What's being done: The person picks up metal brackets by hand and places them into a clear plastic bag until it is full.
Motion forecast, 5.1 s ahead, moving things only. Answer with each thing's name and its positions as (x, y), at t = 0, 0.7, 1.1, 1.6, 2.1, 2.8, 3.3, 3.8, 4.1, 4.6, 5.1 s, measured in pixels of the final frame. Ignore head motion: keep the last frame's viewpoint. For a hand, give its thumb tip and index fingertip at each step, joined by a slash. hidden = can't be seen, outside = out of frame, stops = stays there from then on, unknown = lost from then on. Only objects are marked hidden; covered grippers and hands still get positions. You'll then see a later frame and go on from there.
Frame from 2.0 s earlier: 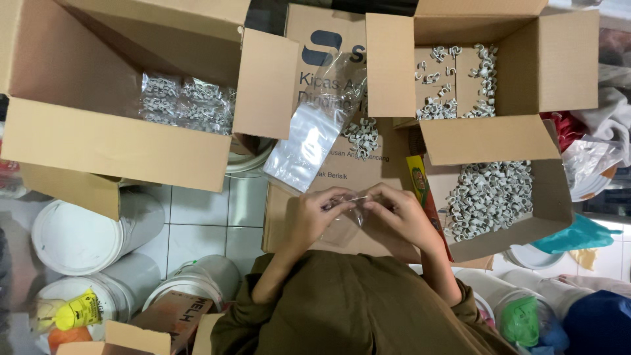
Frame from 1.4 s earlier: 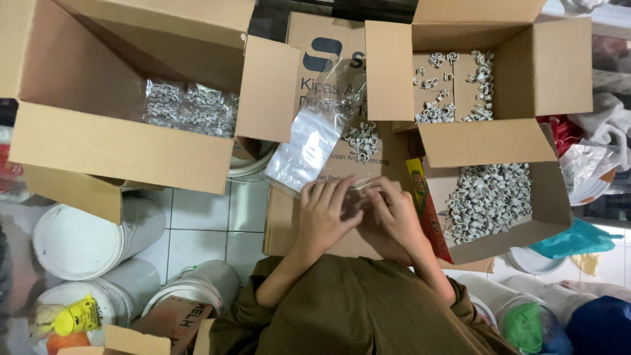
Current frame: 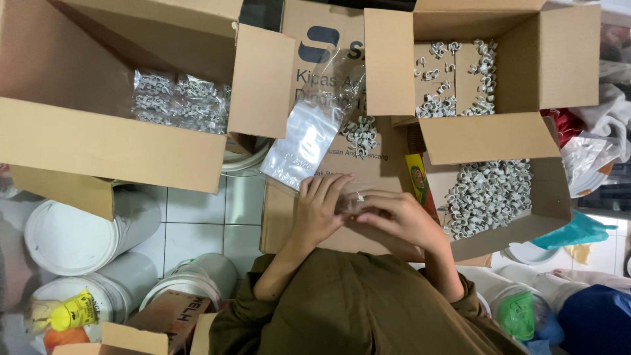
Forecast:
small clear plastic bag: (351, 202) (349, 191) (340, 197) (332, 194) (338, 203) (349, 206) stops
small white bracket clip: hidden hidden hidden hidden hidden hidden hidden (373, 154) (374, 157) (384, 203) (351, 210)
left hand: (353, 209)/(348, 175) (328, 201)/(306, 163) (336, 200)/(328, 177) (313, 189)/(309, 172) (331, 199)/(328, 183) (354, 226)/(356, 188) (355, 224)/(345, 185) (359, 230)/(347, 189) (359, 227)/(346, 186) (359, 224)/(344, 181) (365, 225)/(348, 179)
right hand: (360, 221)/(356, 206) (380, 217)/(369, 206) (362, 232)/(352, 214) (371, 220)/(357, 200) (350, 230)/(336, 202) (367, 224)/(354, 211) (393, 177)/(394, 171) (371, 159)/(378, 150) (375, 162)/(380, 153) (384, 205)/(386, 196) (367, 219)/(365, 205)

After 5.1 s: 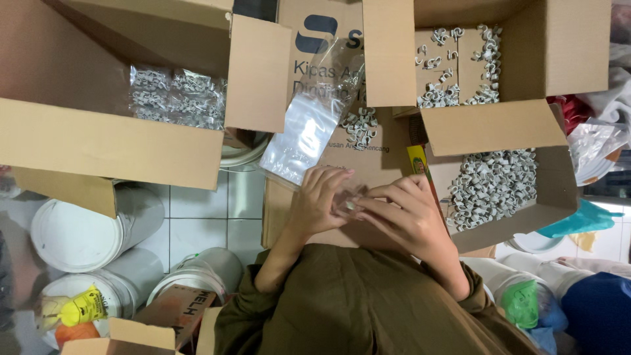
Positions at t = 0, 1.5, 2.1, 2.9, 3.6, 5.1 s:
small white bracket clip: hidden (361, 156) (379, 203) hidden hidden hidden
left hand: (365, 219)/(348, 173) (360, 211)/(345, 173) stops
right hand: (367, 215)/(364, 200) (365, 162)/(365, 149) (380, 211)/(382, 197) (379, 163)/(379, 149) (365, 155)/(366, 144) (382, 183)/(380, 176)

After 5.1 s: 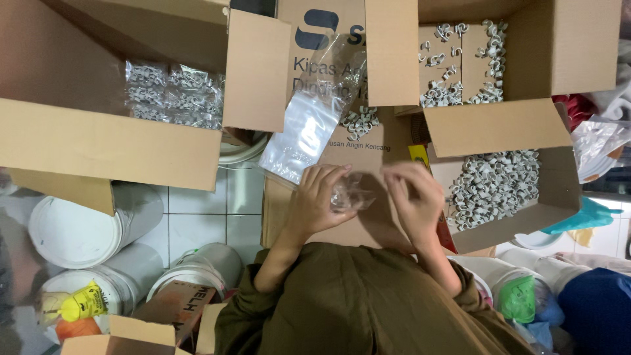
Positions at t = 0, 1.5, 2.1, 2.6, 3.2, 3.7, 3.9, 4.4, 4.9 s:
small white bracket clip: hidden (358, 159) (366, 166) (370, 195) hidden hidden hidden hidden hidden
small white bracket clip: hidden hidden hidden hidden (350, 142) (360, 163) (363, 159) (361, 173) (399, 183)
right hand: (385, 179)/(384, 172) (360, 164)/(362, 152) (369, 170)/(368, 162) (372, 202)/(373, 189) (352, 153)/(352, 133) (360, 169)/(361, 154) (360, 170)/(363, 152) (357, 177)/(361, 163) (408, 189)/(401, 182)

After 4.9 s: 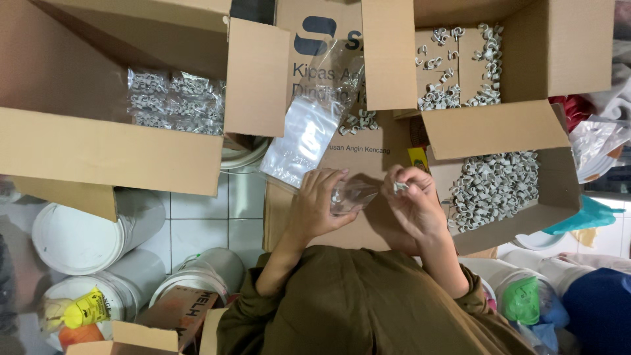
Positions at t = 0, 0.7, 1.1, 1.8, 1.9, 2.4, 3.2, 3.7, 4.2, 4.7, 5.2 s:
small clear plastic bag: (351, 194) (351, 194) (341, 199) (337, 204) (335, 205) (341, 206) (337, 206) (336, 206) (337, 206) (340, 204) (334, 203)
small white bracket clip: hidden hidden (376, 135) (378, 143) (376, 151) (392, 194) hidden hidden hidden hidden hidden
small white bracket clip: hidden hidden hidden hidden hidden hidden (367, 133) (364, 141) (374, 148) (364, 199) hidden
left hand: (358, 211)/(344, 170) (358, 209)/(344, 170) (359, 207)/(341, 169) (357, 214)/(339, 173) (357, 216)/(339, 172) (357, 217)/(338, 175) (358, 215)/(339, 173) (358, 215)/(340, 173) (359, 214)/(341, 172) (358, 215)/(339, 173) (353, 214)/(327, 169)
right hand: (407, 192)/(401, 186) (383, 168)/(385, 157) (367, 137)/(372, 123) (375, 146)/(379, 136) (374, 155)/(379, 146) (394, 200)/(394, 194) (367, 145)/(373, 125) (370, 155)/(370, 139) (377, 158)/(375, 149) (370, 207)/(367, 196) (355, 220)/(358, 171)

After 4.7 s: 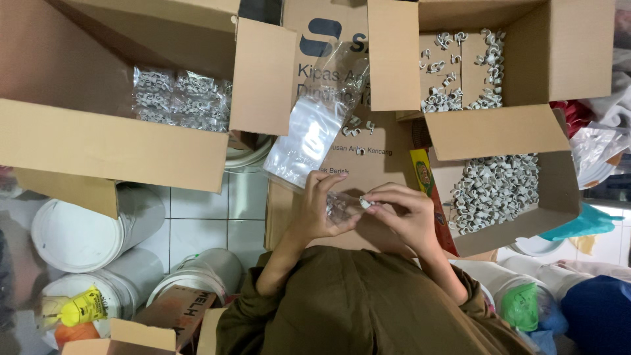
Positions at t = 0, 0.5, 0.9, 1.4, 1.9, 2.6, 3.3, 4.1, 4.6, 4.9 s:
small clear plastic bag: (341, 207) (336, 206) (336, 197) (345, 205) (354, 202) (353, 203) (350, 195) (346, 192) stops
small white bracket clip: (361, 151) (361, 151) (361, 151) (361, 151) (362, 152) (372, 190) hidden hidden hidden hidden
left hand: (360, 218)/(341, 176) (354, 217)/(330, 172) (338, 214)/(319, 163) (362, 222)/(354, 176) (363, 217)/(360, 188) (363, 221)/(359, 185) (349, 208)/(354, 189) (353, 209)/(353, 179) (352, 200)/(355, 182) (351, 198)/(345, 168)
right hand: (371, 210)/(369, 199) (356, 222)/(360, 174) (348, 203)/(336, 185) (361, 202)/(350, 191) (364, 161)/(367, 147) (386, 194)/(386, 187) (358, 181)/(350, 179) (356, 175)/(351, 168) (359, 175)/(355, 173) (354, 187)/(352, 172)

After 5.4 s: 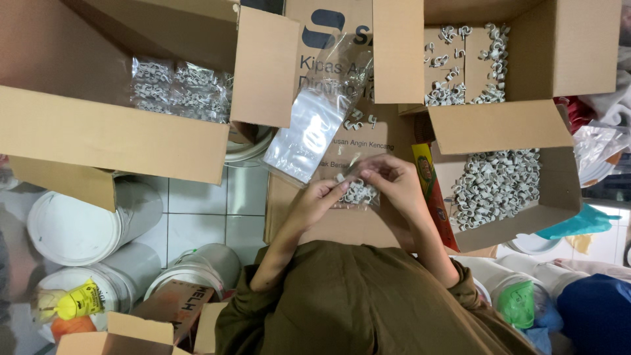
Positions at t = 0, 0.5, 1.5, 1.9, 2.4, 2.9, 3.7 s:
small clear plastic bag: (357, 187) (352, 181) (350, 189) (350, 188) (348, 188) (353, 192) (323, 212)
left hand: (348, 186)/(355, 192) (343, 183)/(349, 176) (335, 207)/(335, 199) (332, 189)/(327, 168) (330, 196)/(341, 176) (336, 201)/(341, 178) (318, 234)/(311, 212)
right hand: (365, 175)/(363, 163) (365, 176)/(366, 171) (371, 204)/(367, 197) (367, 192)/(379, 179) (370, 198)/(363, 179) (360, 213)/(366, 176) (333, 218)/(327, 196)

